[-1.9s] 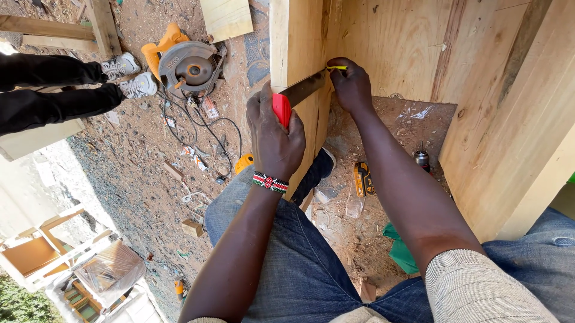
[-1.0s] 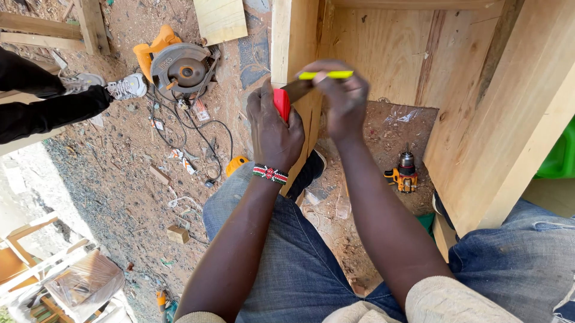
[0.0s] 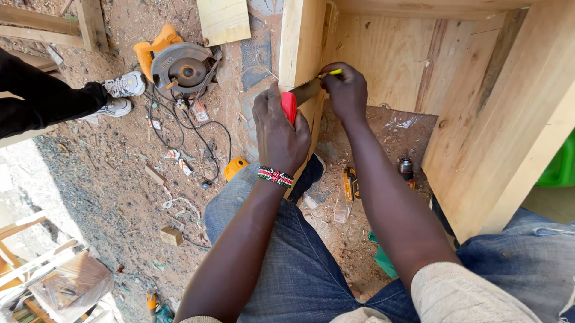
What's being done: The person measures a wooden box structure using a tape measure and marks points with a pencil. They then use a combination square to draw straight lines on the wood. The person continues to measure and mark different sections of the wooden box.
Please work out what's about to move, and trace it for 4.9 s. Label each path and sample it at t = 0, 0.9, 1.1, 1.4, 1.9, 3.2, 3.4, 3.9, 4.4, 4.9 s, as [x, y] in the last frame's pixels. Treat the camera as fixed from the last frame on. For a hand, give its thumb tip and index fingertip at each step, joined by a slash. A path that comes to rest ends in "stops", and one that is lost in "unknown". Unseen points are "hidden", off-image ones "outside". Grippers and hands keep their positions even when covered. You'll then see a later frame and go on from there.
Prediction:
try square with red handle and steel blade: [297, 96] [298, 104] [312, 109] [433, 137] [535, 146] [506, 137] [504, 139] [505, 139] [505, 136] [501, 133]
yellow pencil: [331, 74] outside outside outside outside hidden hidden hidden outside outside
left hand: [296, 113]/[275, 81] [302, 111]/[276, 84] [323, 117]/[298, 88] [448, 153]/[436, 138] [565, 178]/[537, 131] [520, 138]/[515, 148] [517, 142]/[514, 149] [522, 141]/[524, 152] [521, 141]/[523, 152] [518, 138]/[521, 143]
right hand: [326, 76]/[320, 72] outside outside outside outside outside outside outside/[573, 164] outside outside

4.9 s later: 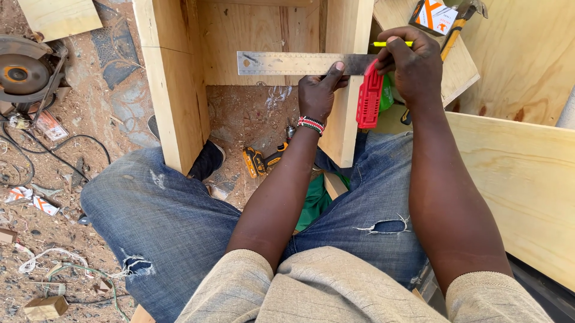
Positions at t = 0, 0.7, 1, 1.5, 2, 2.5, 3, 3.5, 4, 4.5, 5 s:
try square with red handle and steel blade: [332, 66] [331, 66] [331, 65] [331, 65] [331, 66] [330, 66] [331, 66] [333, 66] [347, 71] [342, 65] [336, 56]
yellow pencil: [393, 44] [386, 45] [386, 44] [365, 47] [375, 45] [383, 45] [385, 44] [388, 35] [375, 72] [368, 58] outside
left hand: [342, 65]/[346, 71] [341, 66]/[345, 70] [341, 65]/[345, 69] [341, 64]/[345, 75] [341, 65]/[346, 71] [341, 66]/[345, 69] [341, 66]/[347, 74] [342, 66]/[345, 70] [338, 68]/[337, 94] [369, 99]/[342, 63] [359, 90]/[335, 57]
right hand: [391, 42]/[378, 40] [382, 37]/[374, 47] [381, 37]/[374, 47] [361, 41]/[354, 49] [366, 40]/[361, 48] [376, 40]/[370, 48] [379, 39]/[373, 47] [382, 29]/[372, 33] [344, 74]/[370, 74] [338, 62]/[363, 61] outside

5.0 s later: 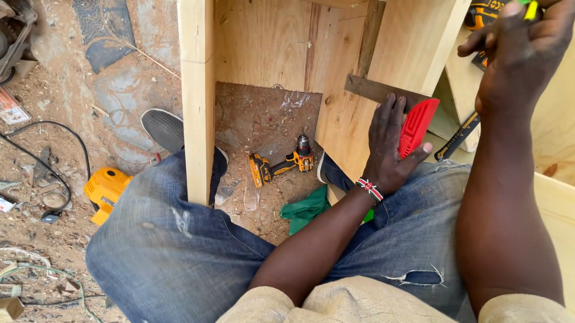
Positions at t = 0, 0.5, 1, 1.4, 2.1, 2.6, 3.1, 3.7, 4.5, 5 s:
try square with red handle and steel blade: [404, 100] [400, 96] [391, 97] [392, 98] [394, 98] [397, 101] [396, 98] [399, 103] [394, 140] [555, 215]
yellow pencil: [530, 11] [372, 47] [365, 67] [361, 79] [365, 78] hidden hidden hidden [469, 147] outside
left hand: [429, 146]/[401, 99] [427, 148]/[398, 99] [422, 149]/[394, 100] [423, 149]/[396, 100] [426, 150]/[398, 99] [429, 152]/[398, 103] [428, 149]/[400, 99] [430, 153]/[400, 103] [385, 177]/[389, 139] [448, 306]/[493, 295]
right hand: [506, 9]/outside [374, 53]/[366, 55] [366, 71]/[373, 73] [376, 74]/[382, 80] [380, 72]/[389, 80] [432, 80]/[450, 76] [387, 72]/[387, 77] [461, 76]/[478, 78] [507, 158]/[437, 144] outside

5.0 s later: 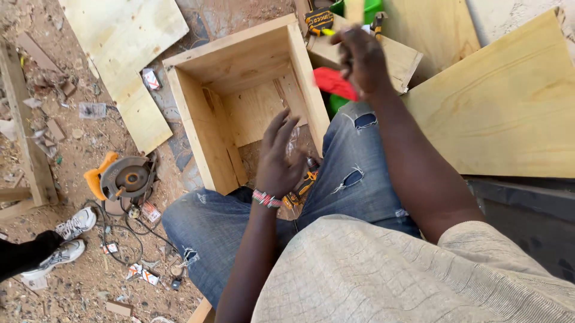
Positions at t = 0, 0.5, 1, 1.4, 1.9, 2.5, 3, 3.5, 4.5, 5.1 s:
try square with red handle and steel blade: [346, 74] [391, 63] [385, 67] [383, 66] [378, 66] [381, 66] [388, 70] stops
yellow pencil: [325, 32] [375, 44] [407, 51] [405, 54] [407, 56] [409, 52] [401, 59] stops
claw hammer with black and orange handle: [377, 34] [377, 34] [377, 34] [375, 51] [363, 61] stops
left hand: [301, 147]/[297, 120] [254, 161]/[253, 147] [258, 155]/[259, 145] [260, 156]/[260, 146] [260, 156]/[262, 145] [262, 156]/[263, 147] [263, 158]/[265, 148] [262, 158]/[263, 149] [163, 272]/[162, 263] [192, 231]/[192, 222]
right hand: [342, 36]/[336, 46] [389, 56]/[400, 52] [390, 64]/[393, 55] [372, 68]/[388, 58] [370, 65]/[389, 56] [378, 65]/[395, 57] [391, 78]/[394, 64] [399, 83]/[405, 68] [309, 116]/[309, 100] [334, 70]/[333, 61]

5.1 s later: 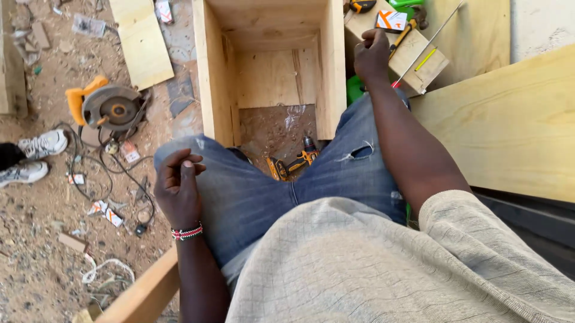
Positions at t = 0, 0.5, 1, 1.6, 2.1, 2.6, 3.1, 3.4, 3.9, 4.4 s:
yellow pencil: [426, 59] [426, 59] [426, 59] [426, 59] [427, 63] [300, 49] [267, 68] [250, 78] [246, 68] [242, 68]
orange and black tape measure: [362, 4] [358, 1] [285, 41] [288, 102] [237, 120] [214, 102] [240, 94] [244, 83] [240, 72] [233, 68]
left hand: [185, 160]/[187, 151] [225, 116]/[229, 111] [283, 59]/[266, 33] [284, 79]/[298, 85] [238, 108]/[239, 100] [206, 85]/[198, 76] [219, 82]/[215, 74] [209, 80]/[201, 72] [210, 63]/[204, 58] [211, 57]/[199, 50]
right hand: [361, 46]/[362, 37] [358, 13]/outside [284, 45]/[290, 26] [439, 32]/[438, 31] [428, 58]/[429, 63] [297, 67]/[295, 55] [236, 110]/[234, 92] [247, 93]/[241, 81] [242, 79]/[240, 69] [236, 76]/[235, 66]

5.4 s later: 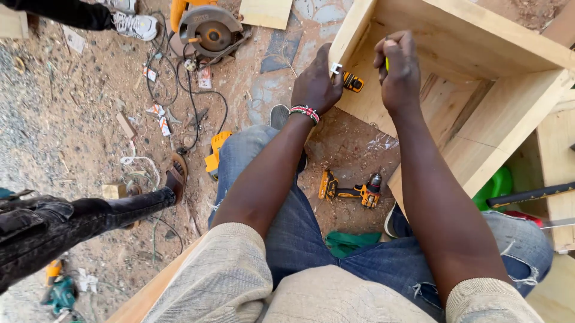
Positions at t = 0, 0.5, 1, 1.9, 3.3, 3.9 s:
yellow pencil: [387, 63] [381, 49] [365, 67] [356, 63] [360, 66] [355, 64]
orange and black tape measure: [351, 82] [351, 71] [341, 63] [335, 61] stops
right hand: [390, 41]/[382, 46] [376, 54]/[376, 39] [369, 53]/[364, 49] [359, 55]/[358, 52] [365, 54]/[364, 52] [359, 56]/[358, 54]

